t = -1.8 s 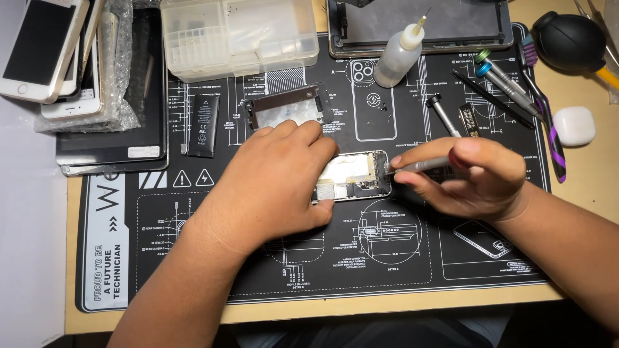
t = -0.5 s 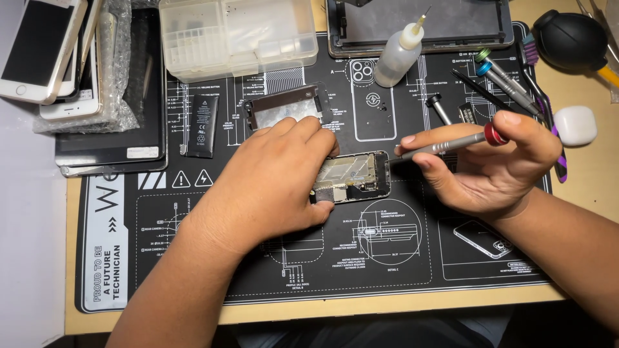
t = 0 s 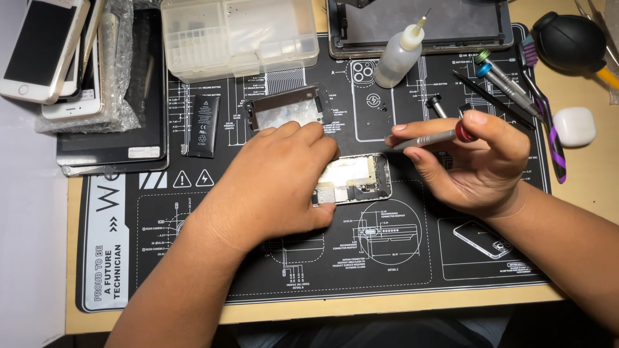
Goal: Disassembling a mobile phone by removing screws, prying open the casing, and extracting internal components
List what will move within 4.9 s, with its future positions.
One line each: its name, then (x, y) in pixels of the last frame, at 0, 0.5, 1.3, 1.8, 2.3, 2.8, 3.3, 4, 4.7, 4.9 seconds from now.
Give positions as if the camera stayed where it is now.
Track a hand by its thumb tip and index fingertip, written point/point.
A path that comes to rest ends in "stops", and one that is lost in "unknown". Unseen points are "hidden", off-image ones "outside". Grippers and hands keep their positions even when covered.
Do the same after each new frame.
opened phone body: (346, 179) (347, 182) (347, 182) (348, 183) (348, 183) (347, 182) (346, 183) (361, 188) (360, 189) (364, 188)
silver screwdriver with red cap: (432, 139) (423, 158) (444, 143) (439, 141) (434, 153) (425, 169) (427, 169) (404, 192) (399, 198) (396, 204)
left hand: (333, 209)/(323, 165) (333, 211)/(325, 167) (333, 214)/(325, 164) (334, 214)/(330, 163) (334, 215)/(328, 162) (334, 214)/(325, 164) (331, 215)/(327, 164) (347, 218)/(339, 174) (372, 215)/(370, 170) (384, 219)/(396, 205)
right hand: (412, 155)/(471, 125) (407, 173)/(464, 143) (421, 152)/(488, 121) (417, 150)/(481, 118) (411, 164)/(467, 130) (407, 184)/(450, 142) (410, 180)/(465, 142) (381, 202)/(428, 183) (381, 207)/(397, 184) (397, 214)/(408, 199)

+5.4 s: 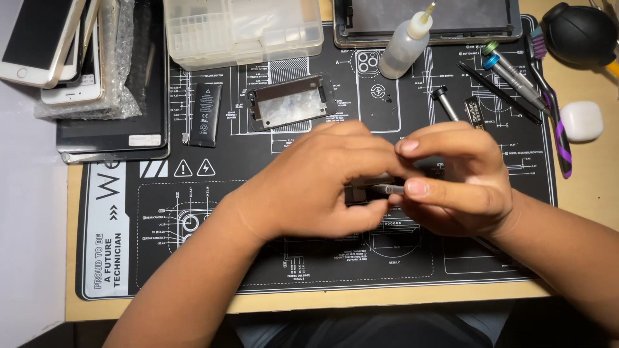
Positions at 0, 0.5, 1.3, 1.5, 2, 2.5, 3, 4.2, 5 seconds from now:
silver screwdriver with red cap: (398, 189) (398, 192) (399, 187) (400, 187) (424, 164) (415, 133) (418, 130) (406, 194) (406, 194)
left hand: (384, 200)/(413, 180) (356, 179)/(371, 189) (319, 148)/(328, 153) (319, 151)/(326, 151) (335, 144)/(337, 140) (343, 139)/(349, 126) (342, 150)/(358, 132) (342, 157)/(330, 158) (342, 158)/(331, 158)
right hand: (399, 196)/(413, 188) (395, 196)/(412, 191) (384, 197)/(416, 182) (383, 208)/(422, 179) (403, 182)/(492, 125) (398, 139)/(398, 134) (399, 136)/(401, 126) (391, 206)/(422, 188) (387, 208)/(422, 185)

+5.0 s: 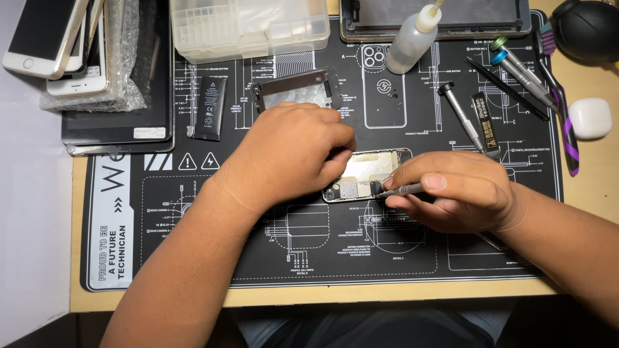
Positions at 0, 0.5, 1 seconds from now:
right hand: (392, 203)/(428, 180) (389, 205)/(421, 190) (389, 204)/(414, 194)

